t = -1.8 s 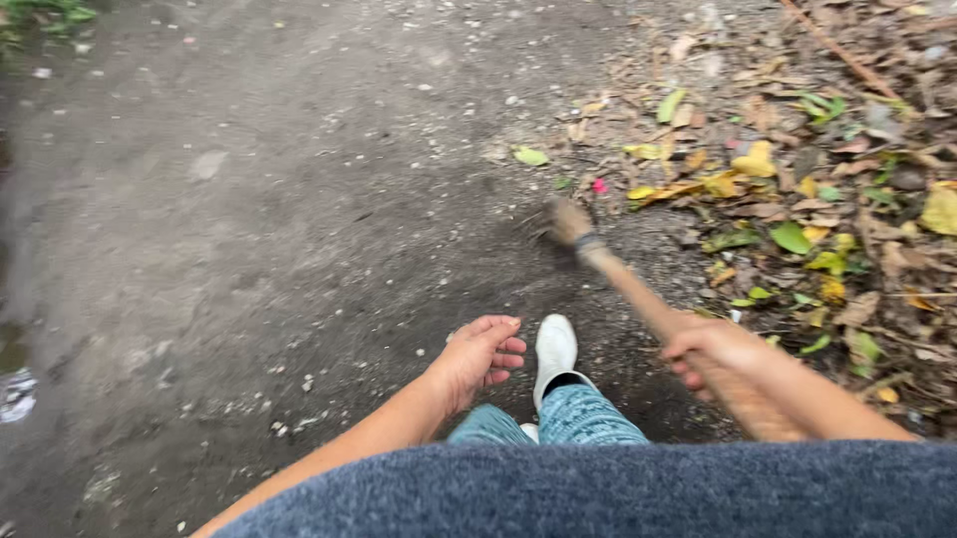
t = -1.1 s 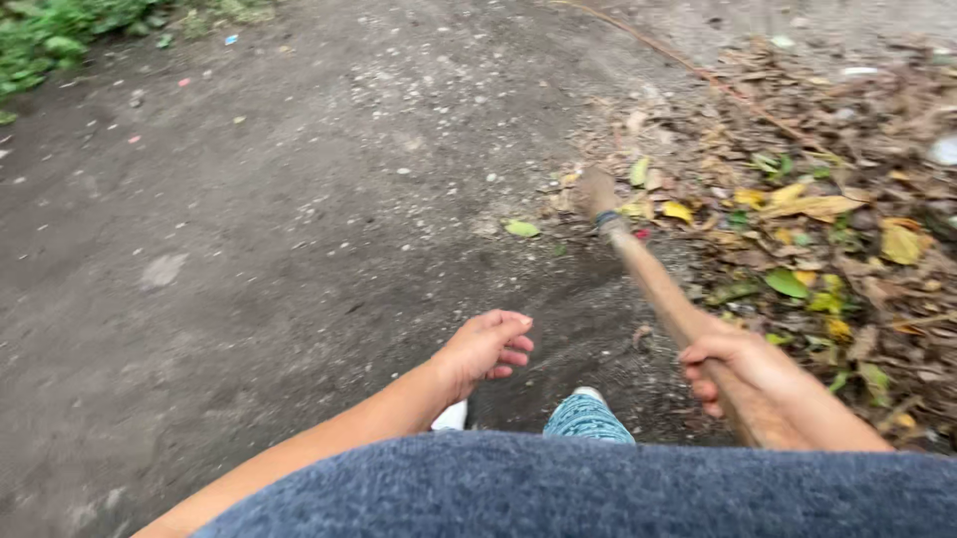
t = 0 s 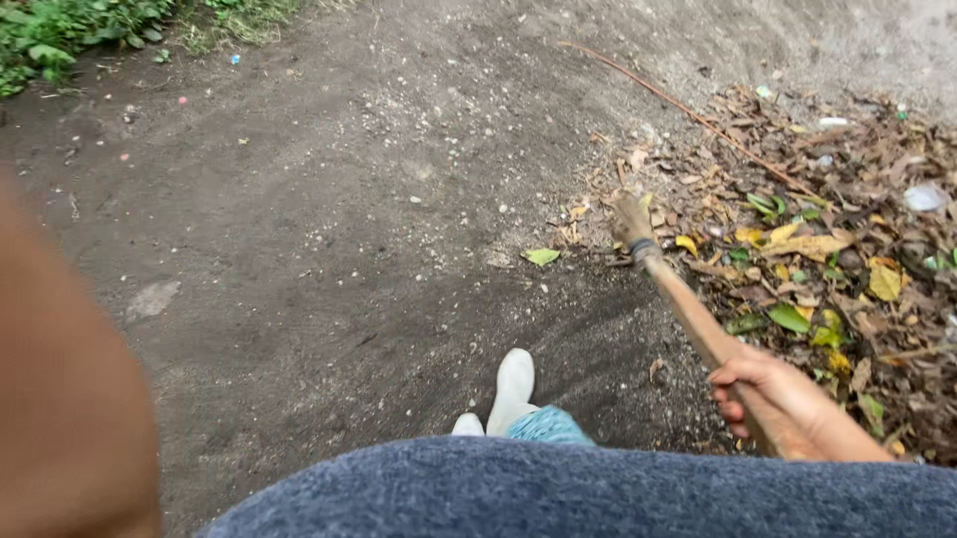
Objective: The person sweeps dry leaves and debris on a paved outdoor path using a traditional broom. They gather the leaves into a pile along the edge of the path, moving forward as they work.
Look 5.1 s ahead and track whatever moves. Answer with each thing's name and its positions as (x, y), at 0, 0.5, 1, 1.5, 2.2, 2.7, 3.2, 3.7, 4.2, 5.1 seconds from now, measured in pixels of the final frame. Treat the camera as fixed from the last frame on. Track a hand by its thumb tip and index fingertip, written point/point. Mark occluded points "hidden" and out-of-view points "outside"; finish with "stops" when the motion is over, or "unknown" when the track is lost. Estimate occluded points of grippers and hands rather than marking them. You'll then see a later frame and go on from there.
wooden-handled stick broom: (691, 314) (536, 274) (661, 267) (591, 157) (617, 202) (563, 125) (558, 164) (790, 145) (591, 142) (602, 32)
right hand: (717, 377)/(709, 359) (586, 323)/(558, 300) (687, 314)/(686, 317) (589, 194)/(594, 194) (606, 227)/(615, 227) (561, 148)/(569, 158) (573, 194)/(565, 190) (767, 170)/(781, 164) (606, 160)/(594, 157) (595, 45)/(601, 54)

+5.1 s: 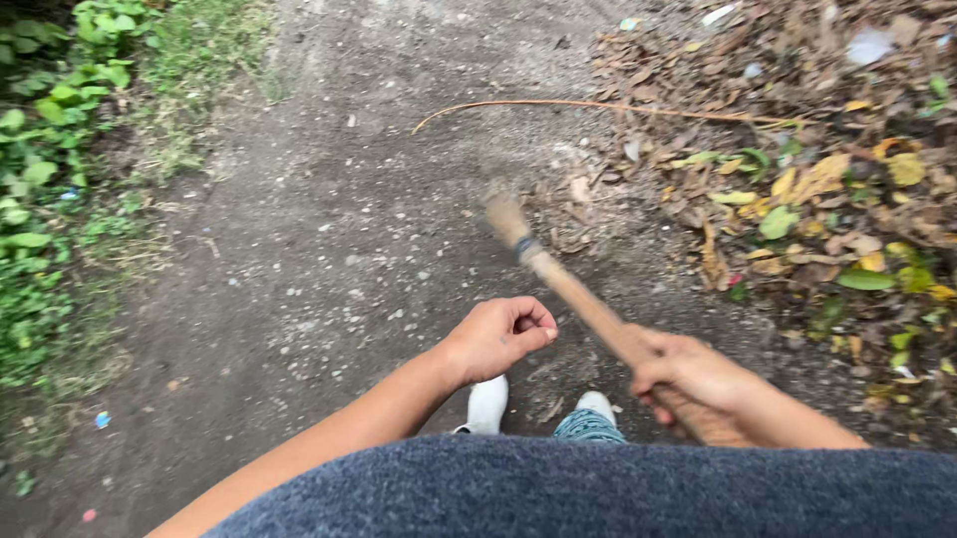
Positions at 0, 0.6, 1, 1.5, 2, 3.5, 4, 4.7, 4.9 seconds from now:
wooden-handled stick broom: (598, 317) (702, 301) (537, 315) (498, 323) (603, 226) (653, 85) (509, 97) (425, 158) (470, 114)
left hand: (550, 338)/(547, 336) (490, 367)/(490, 364) (483, 362)/(483, 361) (398, 375)/(400, 374) (460, 292)/(462, 292) (529, 51)/(529, 57) (502, 75)/(539, 83) (363, 130)/(363, 153) (413, 85)/(413, 110)
right hand: (630, 380)/(611, 334) (695, 340)/(687, 308) (570, 383)/(557, 335) (533, 360)/(521, 344) (624, 281)/(618, 268) (628, 105)/(656, 100) (452, 100)/(478, 118) (344, 105)/(363, 129) (400, 68)/(412, 92)

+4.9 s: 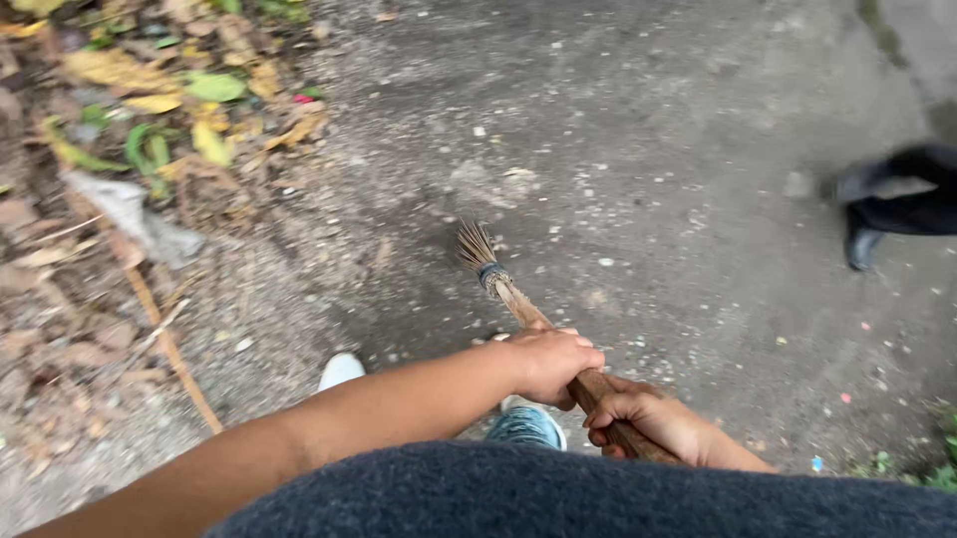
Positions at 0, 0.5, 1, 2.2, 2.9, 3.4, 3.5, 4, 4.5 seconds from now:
wooden-handled stick broom: (534, 321) (137, 343) (379, 212) outside (205, 233) (22, 144) (3, 107) (479, 223) (376, 114)
left hand: (566, 408)/(589, 378) (204, 398)/(208, 363) (406, 301)/(437, 275) (14, 207)/(50, 179) (205, 339)/(250, 316) (84, 254)/(118, 236) (85, 214)/(111, 189) (460, 287)/(482, 283) (383, 190)/(403, 177)
right hand: (594, 417)/(577, 397) (162, 433)/(171, 399) (404, 302)/(401, 284) outside (153, 341)/(186, 326) (36, 264)/(55, 245) (33, 224)/(49, 203) (467, 282)/(464, 272) (394, 170)/(387, 163)

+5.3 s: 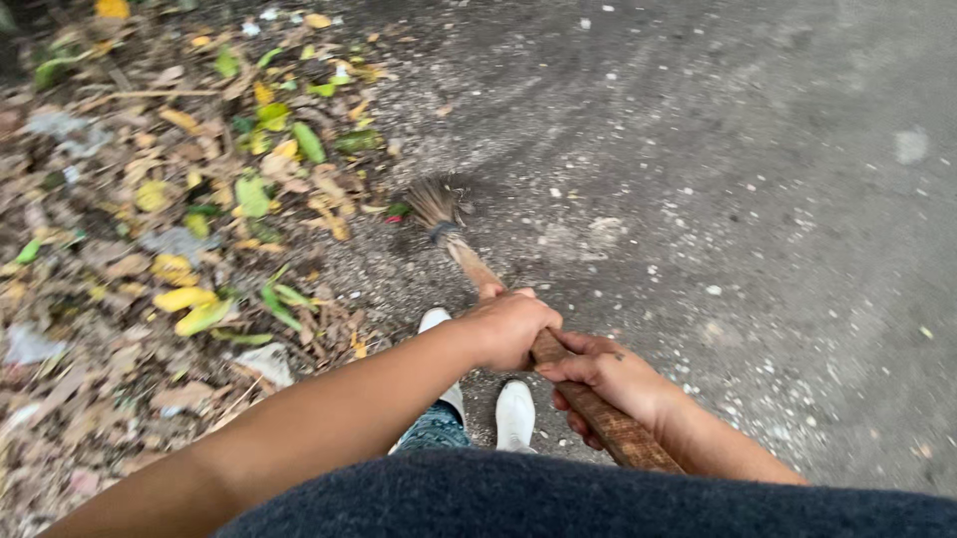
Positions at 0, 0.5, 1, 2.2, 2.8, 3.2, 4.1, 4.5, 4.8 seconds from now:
wooden-handled stick broom: (516, 314) (427, 313) (554, 257) (503, 272) (457, 172) (434, 158) (743, 42) (649, 46) outside
left hand: (541, 368)/(549, 347) (456, 364)/(469, 340) (551, 282)/(568, 269) (537, 317)/(544, 297) (476, 228)/(505, 219) (456, 212)/(485, 185) (761, 102)/(792, 87) (671, 100)/(692, 79) (626, 30)/(641, 4)
right hand: (546, 368)/(535, 343) (481, 379)/(452, 341) (557, 268)/(552, 252) (530, 304)/(518, 293) (482, 244)/(487, 234) (471, 209)/(465, 199) (819, 88)/(784, 93) (720, 72)/(687, 76) outside/(643, 0)

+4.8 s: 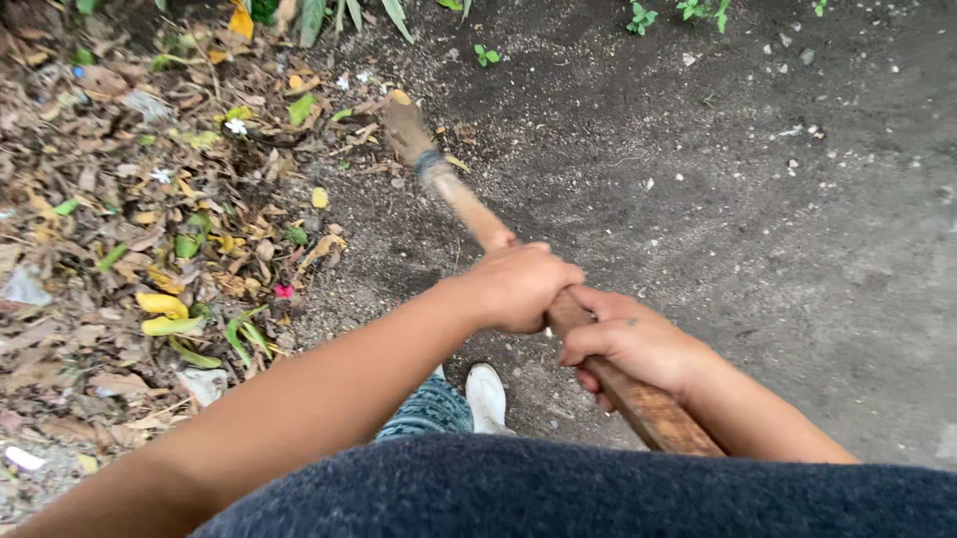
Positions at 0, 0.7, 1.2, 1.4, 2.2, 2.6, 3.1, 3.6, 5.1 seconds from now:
wooden-handled stick broom: (541, 287) (356, 235) (435, 151) (415, 159) (262, 233) (232, 285) (418, 276) (319, 301) (468, 86)
left hand: (543, 324)/(569, 304) (375, 271)/(394, 247) (435, 179)/(455, 155) (414, 185)/(428, 161) (282, 260)/(284, 222) (258, 306)/(251, 276) (458, 317)/(470, 290) (375, 342)/(388, 307) (501, 134)/(516, 109)
right hand: (564, 353)/(547, 323) (372, 277)/(361, 266) (422, 175)/(421, 167) (399, 180)/(400, 174) (266, 263)/(262, 256) (256, 321)/(238, 311) (455, 334)/(443, 319) (387, 369)/(353, 341) (507, 111)/(498, 117)

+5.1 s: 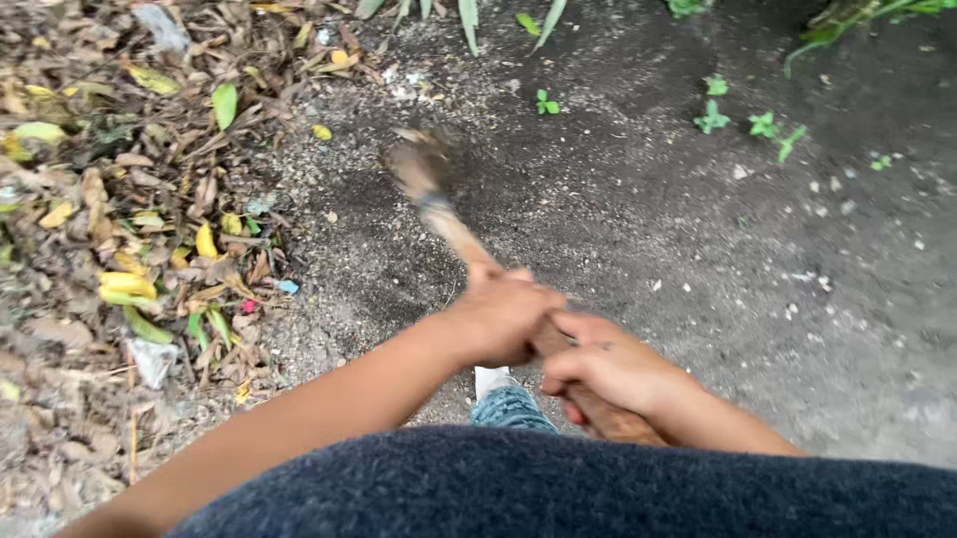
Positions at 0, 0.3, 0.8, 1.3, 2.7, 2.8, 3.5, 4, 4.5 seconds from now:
wooden-handled stick broom: (516, 299) (520, 237) (624, 216) (573, 117) (178, 84) (287, 106) (551, 141) (495, 80) (459, 118)
left hand: (532, 357)/(557, 330) (539, 289)/(553, 260) (616, 254)/(635, 224) (551, 142)/(571, 112) (197, 123)/(187, 76) (299, 150)/(296, 96) (447, 228)/(456, 189) (355, 208)/(360, 188) (338, 234)/(341, 215)
right hand: (547, 384)/(536, 357) (574, 318)/(534, 279) (645, 260)/(622, 245) (573, 139)/(556, 128) (170, 102)/(155, 102) (302, 133)/(283, 130) (558, 177)/(544, 163) (513, 122)/(500, 102) (465, 150)/(452, 142)

